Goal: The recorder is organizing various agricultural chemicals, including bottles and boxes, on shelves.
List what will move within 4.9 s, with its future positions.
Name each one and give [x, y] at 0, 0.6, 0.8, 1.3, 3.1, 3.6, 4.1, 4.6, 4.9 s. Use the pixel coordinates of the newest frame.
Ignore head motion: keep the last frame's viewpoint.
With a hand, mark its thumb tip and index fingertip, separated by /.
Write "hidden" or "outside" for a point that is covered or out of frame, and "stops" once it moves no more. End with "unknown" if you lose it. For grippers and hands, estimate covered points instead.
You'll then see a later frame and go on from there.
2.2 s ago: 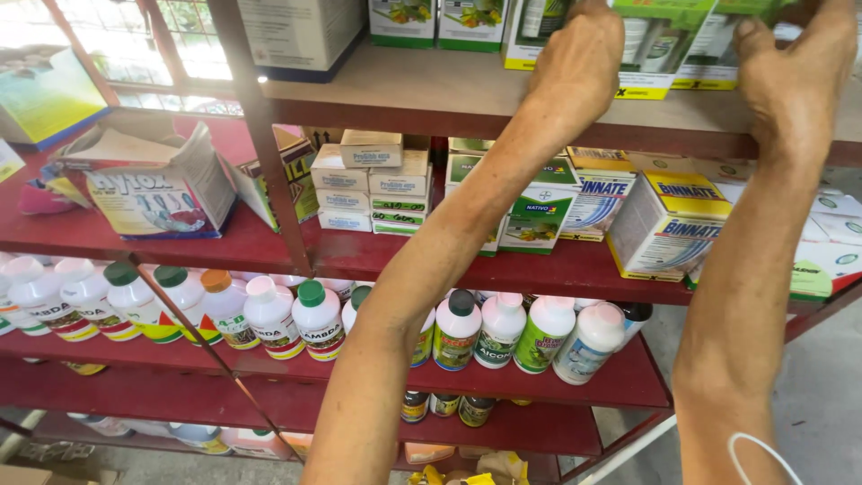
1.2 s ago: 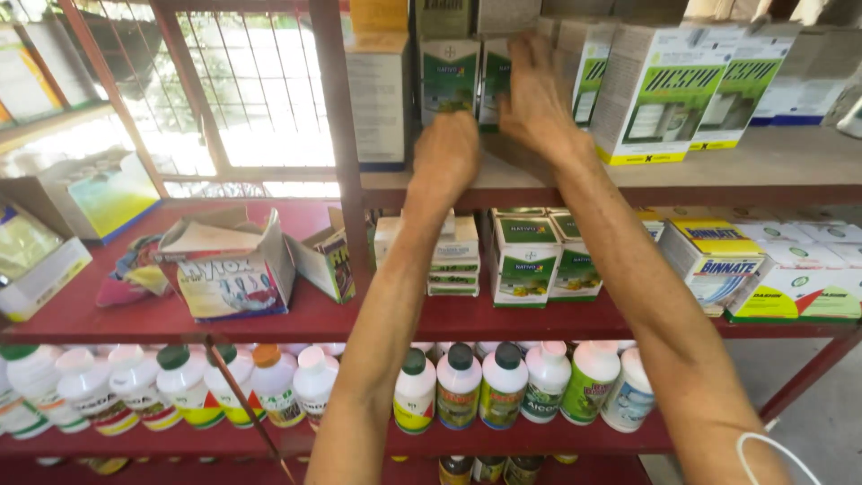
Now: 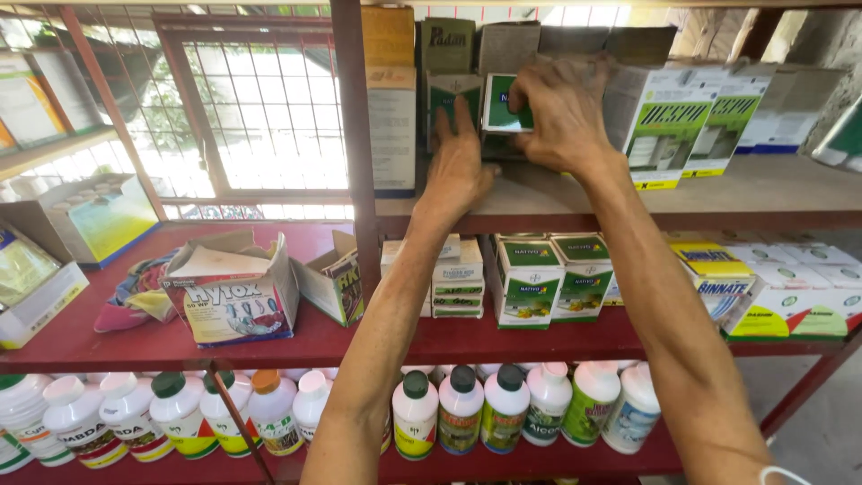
green and white Nativo box: [509, 104] [514, 142] [556, 169] [719, 265] [656, 284] stops
green and white Nativo box: [451, 108] [451, 108] [451, 108] [451, 108] [456, 101] [462, 117] [554, 218] [488, 299] [472, 304]
left hand: [495, 172]/[456, 98] [534, 169]/[446, 89] [567, 208]/[477, 127] [679, 316]/[634, 234] [465, 159]/[475, 133] [463, 156]/[452, 116] [534, 245]/[492, 190] [478, 336]/[450, 300] [466, 339]/[437, 306]
right hand: [518, 138]/[520, 106] [548, 148]/[556, 95] [562, 209]/[585, 136] [661, 320]/[784, 261] [471, 107]/[487, 56] [481, 137]/[491, 115] [596, 240]/[609, 206] [499, 319]/[516, 273] [481, 317]/[493, 274]

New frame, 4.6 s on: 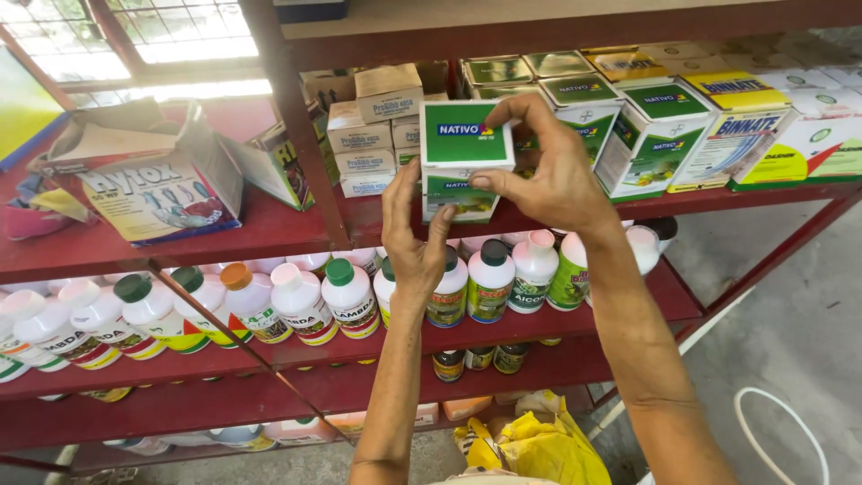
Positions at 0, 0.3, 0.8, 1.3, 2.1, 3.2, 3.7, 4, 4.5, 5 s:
green and white Nativo box: [653, 139] [653, 139] [653, 139] [653, 139] [653, 139] [653, 139] [653, 139] [653, 139] [694, 116] [771, 118]
green and white Nativo box: [465, 159] [446, 167] stops
yellow and white Binnate box: [730, 129] [730, 129] [730, 129] [757, 116] [807, 110] outside outside outside outside outside
left hand: [453, 204]/[416, 162] [440, 209]/[403, 172] [428, 200]/[392, 171] [596, 239]/[610, 207] [752, 183]/[779, 113] [752, 171]/[770, 102] outside outside [488, 7]/outside [670, 190]/[683, 139]
right hand: [476, 181]/[497, 119] [455, 180]/[469, 123] [476, 201]/[497, 160] [741, 145]/[796, 105] [780, 161]/[825, 141] [789, 158]/outside outside outside [641, 134]/[766, 81] [700, 150]/[812, 107]

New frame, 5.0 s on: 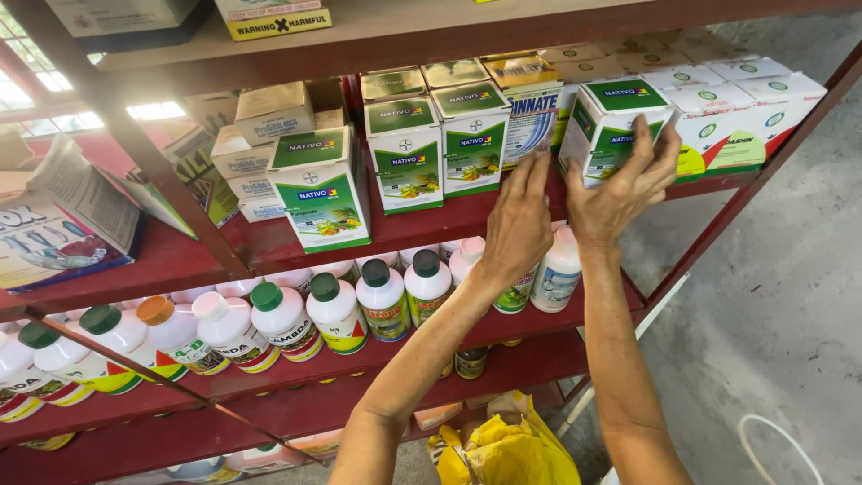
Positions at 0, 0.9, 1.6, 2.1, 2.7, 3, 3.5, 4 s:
green and white Nativo box: [617, 128] [604, 148] stops
yellow and white Binnate box: [531, 110] [521, 105] [545, 119] [548, 158] [545, 148] [556, 163] [441, 37] [230, 31]
left hand: [544, 202]/[544, 153] [522, 188]/[504, 141] [521, 184]/[506, 137] [528, 204]/[511, 157] [524, 208]/[496, 156] [521, 212]/[496, 169] [414, 91]/[334, 33] outside
right hand: [573, 160]/[651, 116] [544, 130]/[536, 90] [545, 185]/[563, 156] [542, 209]/[598, 168] [543, 209]/[597, 158] [556, 216]/[613, 190] [474, 73]/outside outside

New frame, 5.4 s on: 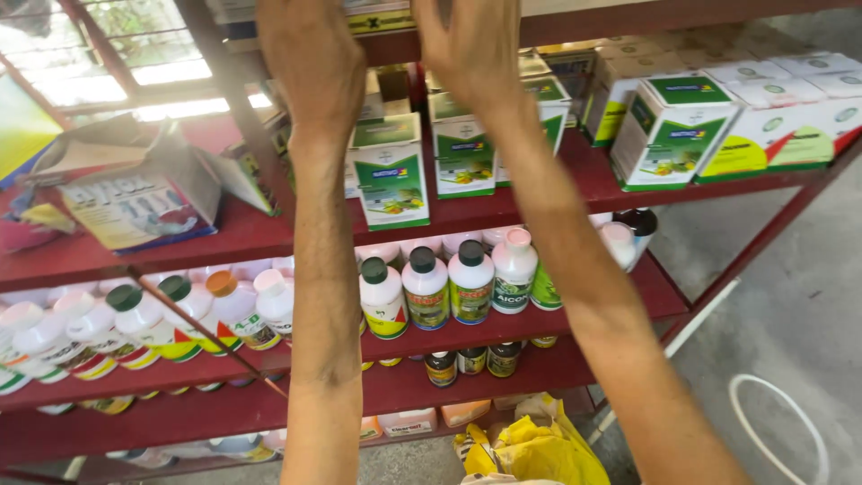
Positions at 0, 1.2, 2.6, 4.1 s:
green and white Nativo box: [673, 131] [677, 143] [501, 172] [501, 172]
yellow and white Binnate box: [572, 74] [572, 74] [578, 71] [600, 115]
left hand: [338, 4]/outside [622, 201]/[600, 161] [563, 239]/[554, 228] [589, 198]/[587, 164]

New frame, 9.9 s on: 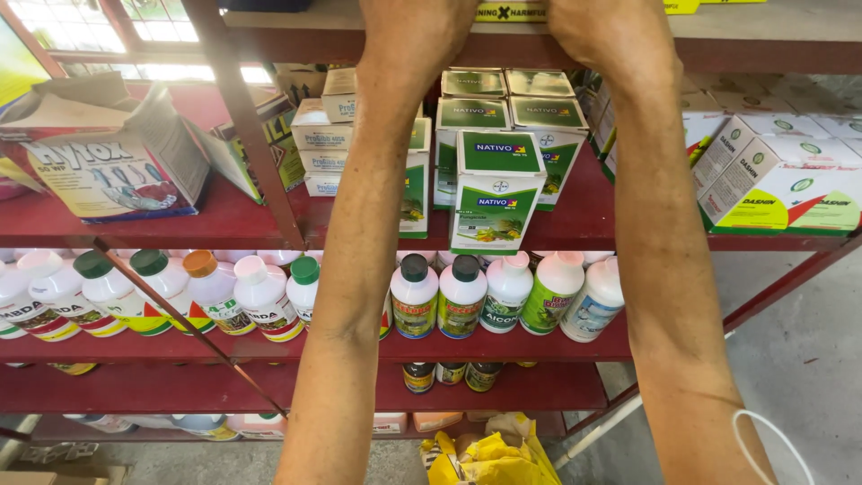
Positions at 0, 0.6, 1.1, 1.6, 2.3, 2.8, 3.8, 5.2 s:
green and white Nativo box: [496, 191] [496, 191] [496, 191] [493, 187] [621, 187] [632, 155] [620, 133] [604, 111]
green and white Nativo box: [415, 178] [415, 178] [415, 178] [415, 178] [415, 178] [415, 178] [415, 178] [665, 176]

